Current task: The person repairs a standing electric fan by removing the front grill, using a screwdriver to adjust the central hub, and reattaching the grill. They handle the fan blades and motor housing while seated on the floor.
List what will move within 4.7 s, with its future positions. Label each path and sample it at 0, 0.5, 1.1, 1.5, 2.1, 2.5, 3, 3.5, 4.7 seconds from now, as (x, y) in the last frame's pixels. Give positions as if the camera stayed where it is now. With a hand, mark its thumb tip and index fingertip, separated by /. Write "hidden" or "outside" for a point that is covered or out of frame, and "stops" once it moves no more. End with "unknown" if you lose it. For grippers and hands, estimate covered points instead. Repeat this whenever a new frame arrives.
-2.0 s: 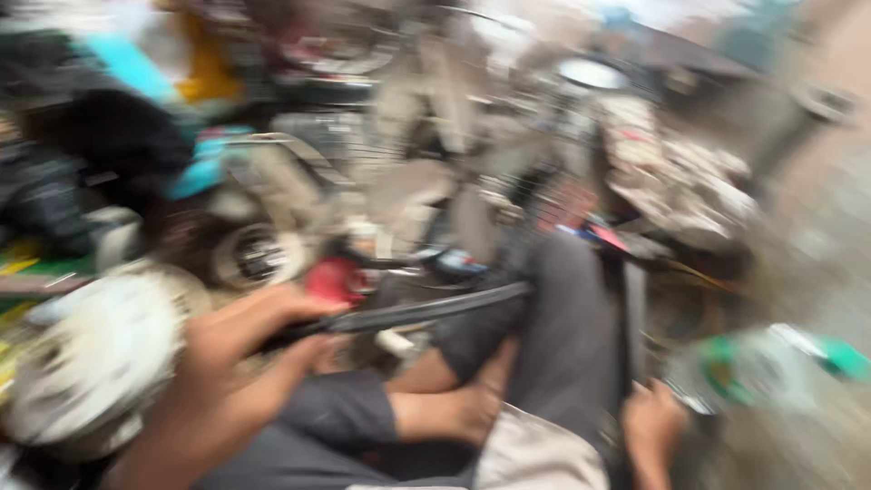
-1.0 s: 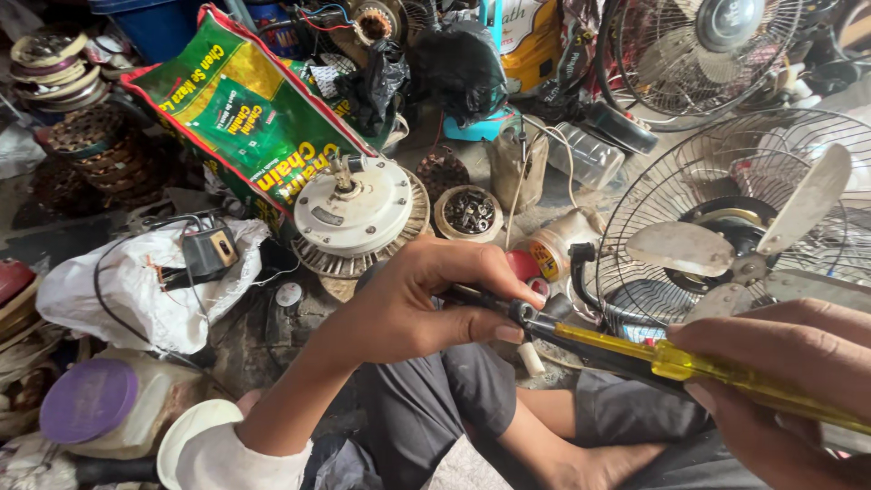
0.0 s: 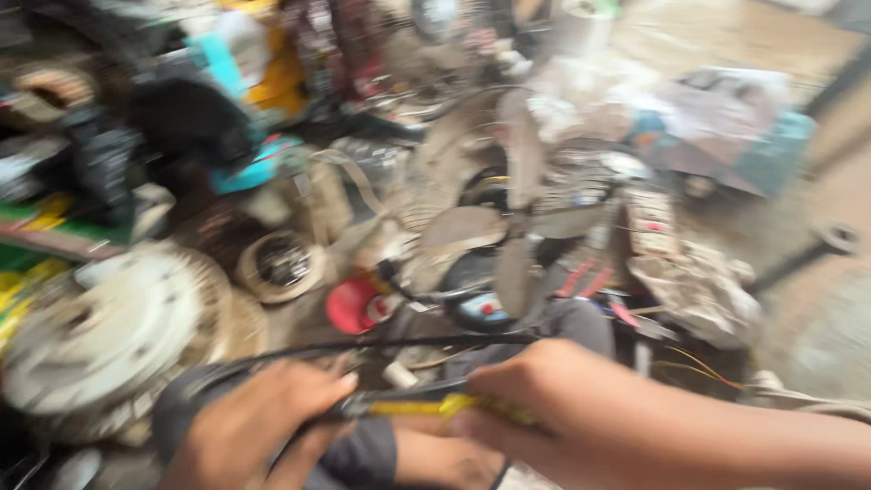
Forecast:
black plastic fan guard ring: (381, 367) (391, 395) (394, 378) (410, 369) (405, 373) (415, 373) (430, 378) (438, 341) (420, 373)
yellow tester screwdriver: (456, 404) (471, 438) (497, 418) (497, 384) (501, 382) (489, 387) (485, 376) (504, 329) (509, 396)
left hand: (316, 421)/(322, 394) (369, 425)/(364, 421) (382, 425)/(389, 400) (417, 414)/(412, 388) (419, 419)/(413, 385) (412, 422)/(409, 390) (414, 424)/(412, 390) (404, 374)/(399, 350) (412, 415)/(416, 392)
right hand: (476, 436)/(488, 425) (499, 452)/(499, 437) (500, 448)/(508, 422) (519, 383)/(522, 391) (528, 379)/(535, 381) (510, 377)/(494, 351) (516, 396)/(504, 359) (542, 341)/(532, 327) (521, 399)/(541, 417)

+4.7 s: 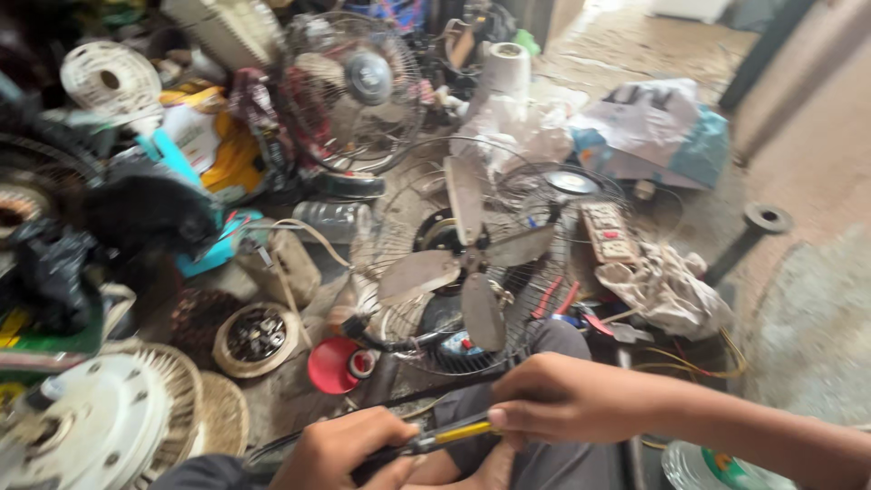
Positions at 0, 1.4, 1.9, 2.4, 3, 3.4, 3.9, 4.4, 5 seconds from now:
black plastic fan guard ring: (401, 415) (432, 387) (395, 394) (400, 392) (420, 396) (409, 331) (453, 264) (442, 254) (434, 253)
yellow tester screwdriver: (479, 427) (457, 401) (446, 384) (455, 380) (498, 357) (487, 438) hidden hidden hidden
left hand: (400, 459)/(401, 435) (397, 433)/(391, 411) (394, 426)/(386, 401) (398, 427)/(389, 407) (386, 424)/(378, 398) (405, 304)/(396, 272) (384, 175)/(379, 173) (372, 171)/(369, 169) (346, 192)/(356, 167)
right hand: (495, 426)/(519, 439) (486, 411)/(456, 378) (472, 395)/(464, 360) (481, 400)/(459, 351) (514, 389)/(510, 365) (505, 334)/(496, 277) (475, 148)/(459, 137) (451, 144)/(444, 134) (471, 150)/(451, 138)

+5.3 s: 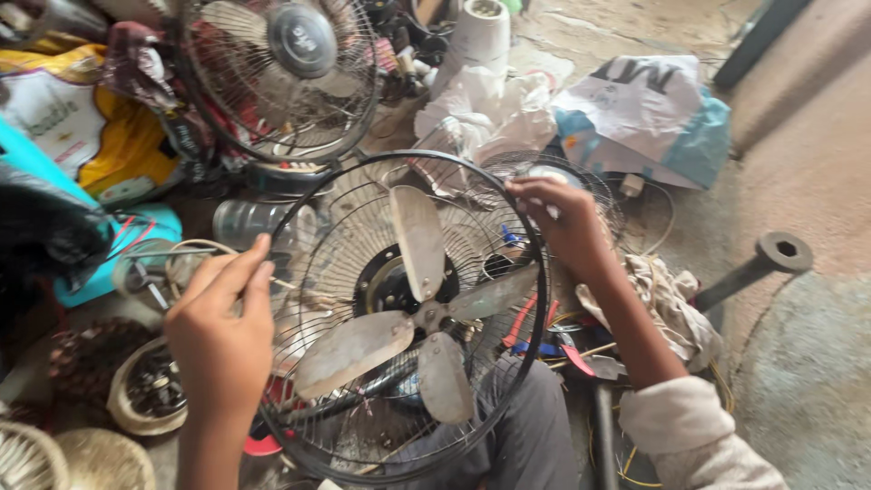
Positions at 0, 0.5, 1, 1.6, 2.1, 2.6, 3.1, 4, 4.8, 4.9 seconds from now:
black plastic fan guard ring: (406, 316) (415, 313) (414, 310) (419, 310) (415, 311) (394, 296) (395, 293) (406, 254) (397, 243) (396, 264)
four-blade fan with black wire cage: (430, 317) (430, 317) (430, 317) (430, 317) (430, 317) (430, 317) (430, 317) (423, 296) (410, 299) (411, 300)
left hand: (267, 266)/(263, 236) (268, 267)/(265, 239) (266, 265)/(263, 236) (263, 271)/(259, 241) (259, 293)/(254, 259) (253, 370)/(234, 358) (276, 429)/(266, 425) (368, 421)/(357, 423) (414, 357)/(417, 364) (418, 353)/(427, 362)
right hand: (522, 203)/(510, 186) (538, 207)/(537, 194) (533, 201)/(532, 190) (532, 206)/(512, 167) (544, 212)/(527, 184) (557, 263)/(558, 236) (560, 293)/(562, 273) (511, 318)/(513, 302) (490, 306)/(509, 282) (494, 310)/(508, 291)

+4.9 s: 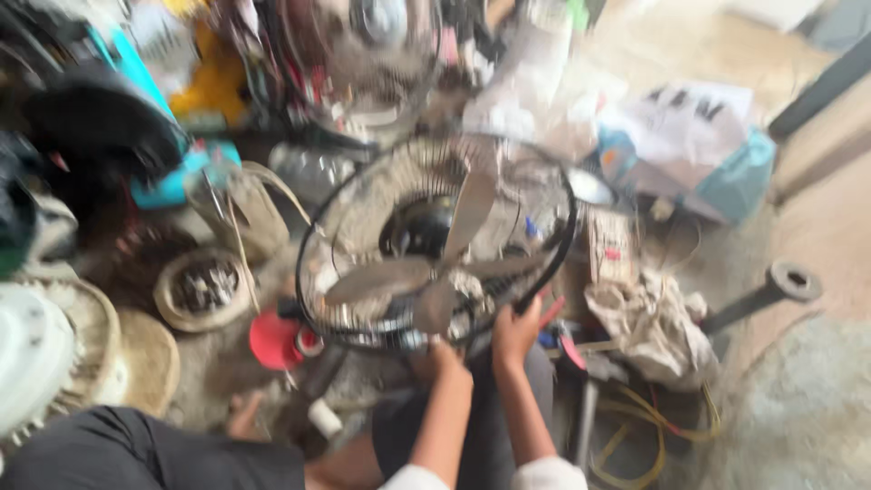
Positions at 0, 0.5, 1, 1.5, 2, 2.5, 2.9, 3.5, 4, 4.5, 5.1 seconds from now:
black plastic fan guard ring: (435, 241) (451, 245) (452, 222) (465, 229) (461, 228) (458, 228) (459, 230) (451, 237) (457, 243) (452, 236) (433, 256)
four-blade fan with black wire cage: (442, 268) (456, 267) (457, 264) (464, 264) (460, 259) (458, 263) (460, 261) (456, 266) stops
left hand: (437, 325)/(443, 335) (439, 324)/(438, 328) (444, 335)/(440, 332) (450, 336)/(442, 333) (452, 342)/(453, 339) (453, 347)/(457, 346) (454, 348)/(461, 348) (455, 355)/(453, 354) (458, 356)/(454, 360) (457, 358)/(458, 360) (454, 364)/(464, 366)
right hand: (514, 300)/(531, 286) (518, 308)/(544, 301) (519, 306)/(527, 295) (516, 303)/(524, 295) (524, 313)/(517, 300) (527, 309)/(523, 295) (528, 310)/(521, 306) (523, 321)/(521, 315) (521, 328)/(523, 314) (539, 322)/(537, 308) (586, 257)/(589, 245)

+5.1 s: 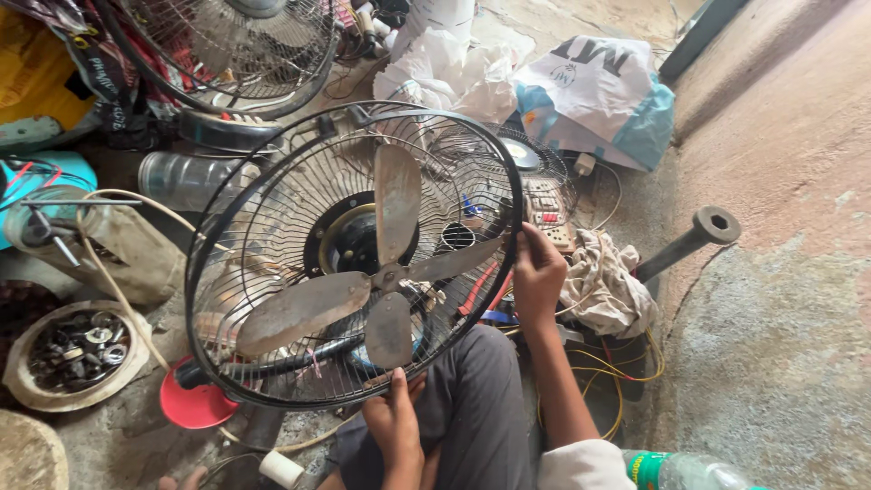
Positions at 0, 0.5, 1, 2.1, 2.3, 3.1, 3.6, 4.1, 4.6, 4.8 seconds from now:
black plastic fan guard ring: (354, 259) (355, 261) (361, 263) (369, 277) (373, 282) (339, 263) (351, 289) (350, 281) (352, 281) (357, 290)
left hand: (398, 373)/(408, 371) (401, 373)/(406, 373) (401, 371)/(407, 371) (387, 353)/(382, 353) (388, 350)/(381, 354) (414, 395)/(410, 399) (437, 422)/(430, 429) (442, 413)/(441, 415) (455, 420)/(447, 425) (483, 457)/(487, 450)
right hand: (520, 236)/(520, 222) (510, 244)/(519, 216) (526, 229)/(525, 223) (517, 204)/(508, 177) (517, 204)/(505, 183) (509, 197)/(497, 175) (507, 197)/(507, 193) (497, 204)/(497, 190) (506, 215)/(509, 208) (506, 216)/(506, 208)

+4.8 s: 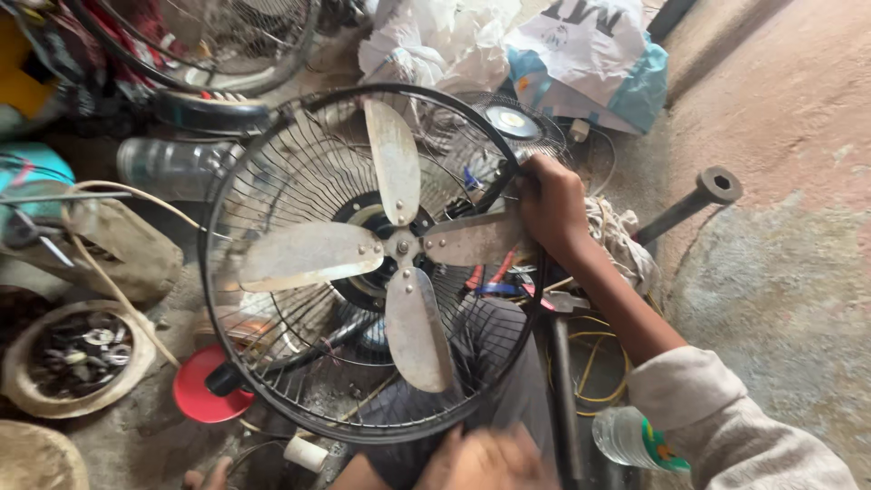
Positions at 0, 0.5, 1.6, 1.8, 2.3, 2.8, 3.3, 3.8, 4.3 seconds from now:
black plastic fan guard ring: (370, 263) (361, 252) (362, 256) (354, 255) (355, 254) (362, 252) (338, 234) (374, 225) (368, 224)
four-blade fan with black wire cage: (401, 248) (393, 242) (394, 262) (394, 265) (400, 262) (403, 264) (399, 265) (393, 249) (395, 241)
left hand: (511, 419)/(513, 412) (493, 144)/(495, 147) (477, 135)/(490, 135) (477, 145)/(491, 144) (494, 140)/(503, 144) (494, 154)/(504, 151) (507, 143)/(512, 139) (526, 126)/(531, 118) (497, 178)/(481, 166)

